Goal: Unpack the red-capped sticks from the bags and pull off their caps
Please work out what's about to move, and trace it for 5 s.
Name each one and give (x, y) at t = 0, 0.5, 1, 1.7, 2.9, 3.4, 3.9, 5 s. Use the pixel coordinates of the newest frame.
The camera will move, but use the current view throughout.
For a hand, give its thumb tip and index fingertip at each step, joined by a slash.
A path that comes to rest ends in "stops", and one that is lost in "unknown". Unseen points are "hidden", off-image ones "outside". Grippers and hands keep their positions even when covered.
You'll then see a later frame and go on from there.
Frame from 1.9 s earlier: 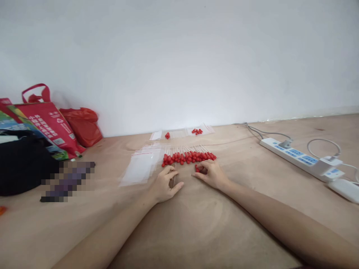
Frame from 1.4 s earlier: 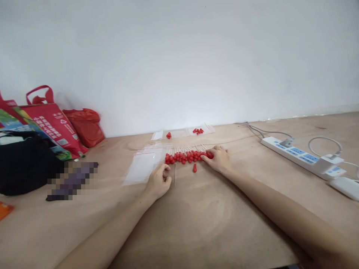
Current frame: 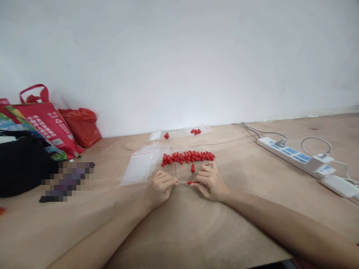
clear thin stick: (176, 171) (176, 171) (176, 171) (182, 175) (185, 173) (185, 173) (185, 173) hidden
red cap: (190, 183) (200, 165) (198, 169) stops
clear thin stick: (181, 182) (167, 168) (176, 173) (181, 176) (183, 174) (183, 174) (183, 174) hidden
red cap: hidden hidden hidden (201, 155) (191, 182) (191, 184) (201, 167) (200, 167)
clear thin stick: hidden hidden hidden hidden (183, 182) (184, 184) (172, 167) (179, 179)
left hand: (172, 180)/(175, 184) (163, 175)/(170, 166) (181, 177)/(178, 165) (182, 184)/(179, 167) (182, 182)/(184, 182) (181, 183)/(183, 186) (167, 177)/(174, 166) (188, 184)/(186, 177)
right hand: (194, 183)/(197, 185) (201, 167)/(197, 164) (199, 168)/(195, 168) (197, 156)/(197, 153) (191, 184)/(189, 179) (193, 184)/(193, 186) (204, 168)/(199, 166) (197, 156)/(196, 155)

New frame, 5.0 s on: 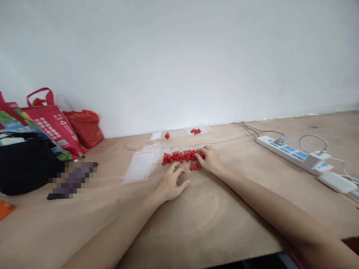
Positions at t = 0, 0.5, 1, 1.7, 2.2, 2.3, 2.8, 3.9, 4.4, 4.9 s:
red cap: (199, 155) (196, 152) (193, 175) (189, 184) (201, 170) (199, 164) (203, 163) stops
clear thin stick: hidden hidden (183, 175) (181, 183) (168, 171) (170, 167) (173, 174) (177, 175) stops
left hand: (188, 182)/(186, 175) (183, 182)/(183, 169) (177, 178)/(179, 170) (177, 183)/(178, 186) (165, 174)/(168, 175) (163, 172)/(167, 169) (173, 174)/(175, 169) (171, 186)/(174, 174) (172, 184)/(173, 176) (181, 188)/(175, 175)
right hand: (197, 154)/(196, 154) (193, 150)/(193, 153) (198, 177)/(195, 175) (191, 186)/(192, 185) (200, 172)/(199, 174) (201, 167)/(198, 167) (202, 164)/(203, 164) (208, 162)/(206, 162) (205, 156)/(204, 152) (204, 154)/(203, 155)

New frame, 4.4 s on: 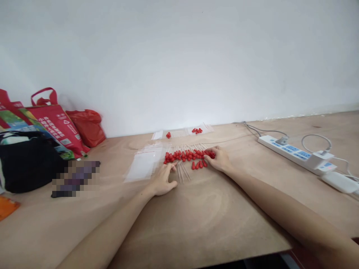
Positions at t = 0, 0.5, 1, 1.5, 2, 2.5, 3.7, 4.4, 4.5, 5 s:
red cap: (210, 154) (208, 153) (204, 156) (192, 179) (190, 185) (193, 188) (198, 174) (170, 166) stops
clear thin stick: hidden hidden (191, 154) (184, 180) (182, 185) (184, 188) (175, 168) hidden hidden hidden
left hand: (173, 183)/(174, 175) (183, 187)/(177, 174) (180, 182)/(174, 174) (180, 181)/(182, 181) (179, 184)/(181, 187) (179, 185)/(181, 189) (175, 170)/(172, 164) (160, 167)/(160, 165) (160, 166)/(160, 164) (166, 158)/(168, 154)
right hand: (206, 155)/(206, 152) (205, 154)/(204, 154) (208, 158)/(206, 157) (191, 183)/(190, 179) (194, 188)/(197, 191) (197, 190)/(202, 191) (199, 177)/(203, 178) (167, 167)/(172, 168) (167, 164)/(174, 166) (206, 161)/(208, 164)

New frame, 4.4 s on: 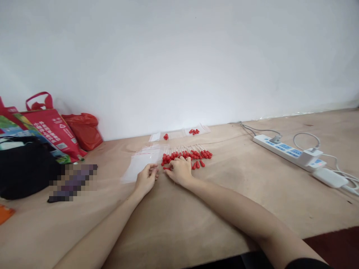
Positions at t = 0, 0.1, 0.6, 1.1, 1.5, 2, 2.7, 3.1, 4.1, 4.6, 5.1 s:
red cap: hidden hidden (163, 158) (152, 161) (152, 162) (179, 175) (181, 184) (161, 179) (155, 166) hidden hidden
clear thin stick: hidden hidden hidden (160, 157) (159, 154) (187, 172) (187, 183) (199, 172) (184, 168) hidden hidden
left hand: (157, 169)/(157, 167) (157, 168)/(157, 166) (163, 160)/(166, 156) (153, 165)/(152, 160) (154, 166)/(151, 161) (175, 178)/(175, 177) (179, 185)/(179, 189) (164, 180)/(167, 181) (159, 167)/(158, 166) (164, 162)/(164, 161) (175, 157)/(175, 153)
right hand: (164, 169)/(169, 170) (164, 166)/(171, 168) (202, 162)/(204, 165) (190, 170)/(189, 168) (203, 167)/(200, 166) (192, 176)/(189, 164) (191, 183)/(191, 185) (200, 175)/(199, 177) (188, 164)/(187, 166) (194, 162)/(193, 162) (212, 157)/(209, 157)

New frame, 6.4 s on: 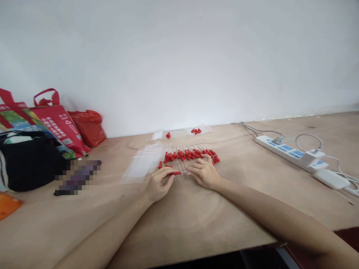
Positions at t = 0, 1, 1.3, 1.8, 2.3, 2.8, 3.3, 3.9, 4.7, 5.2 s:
red cap: (176, 173) (160, 174) (158, 163) hidden hidden hidden hidden hidden hidden hidden
clear thin stick: (186, 173) (195, 168) (190, 163) (184, 170) hidden hidden hidden hidden hidden hidden
red cap: hidden hidden hidden hidden hidden (165, 155) (181, 177) (179, 178) (155, 160) (155, 166)
clear thin stick: hidden hidden hidden hidden hidden hidden (189, 176) (186, 178) (186, 164) (169, 171)
left hand: (174, 176)/(178, 173) (161, 173)/(164, 173) (159, 166)/(161, 162) (171, 169)/(171, 166) (165, 164)/(167, 161) (165, 156)/(164, 158) (176, 178)/(178, 177) (177, 178)/(177, 181) (154, 162)/(156, 160) (155, 163)/(156, 165)
right hand: (188, 173)/(185, 171) (199, 171)/(197, 171) (196, 168)/(191, 167) (184, 174)/(185, 168) (186, 171)/(186, 167) (201, 165)/(199, 163) (191, 176)/(189, 174) (189, 179)/(190, 181) (192, 167)/(187, 165) (170, 171)/(172, 173)

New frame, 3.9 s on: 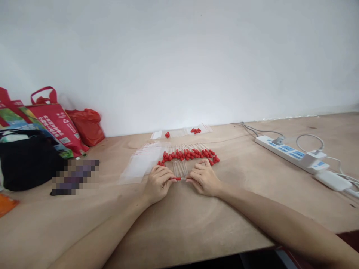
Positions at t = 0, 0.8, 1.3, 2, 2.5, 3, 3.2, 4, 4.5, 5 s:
red cap: (178, 179) (154, 160) (154, 165) hidden hidden hidden hidden hidden hidden hidden
clear thin stick: (185, 179) (185, 164) (167, 171) hidden hidden hidden hidden hidden hidden hidden
red cap: hidden hidden hidden (169, 155) (173, 152) (179, 175) (178, 176) (178, 182) (152, 164) (155, 163)
clear thin stick: hidden hidden hidden hidden hidden (187, 173) (187, 174) (185, 180) (189, 164) (175, 172)
left hand: (176, 178)/(176, 181) (153, 162)/(155, 160) (153, 162)/(154, 165) (174, 155)/(170, 154) (176, 151)/(173, 155) (174, 177)/(174, 178) (178, 179)/(179, 173) (177, 182)/(178, 186) (155, 164)/(156, 158) (164, 160)/(160, 158)
right hand: (187, 179)/(188, 181) (191, 167)/(186, 166) (169, 172)/(170, 173) (186, 170)/(189, 177) (187, 171)/(186, 173) (190, 173)/(187, 167) (189, 174)/(188, 174) (190, 180)/(188, 182) (195, 168)/(190, 167) (177, 168)/(183, 167)

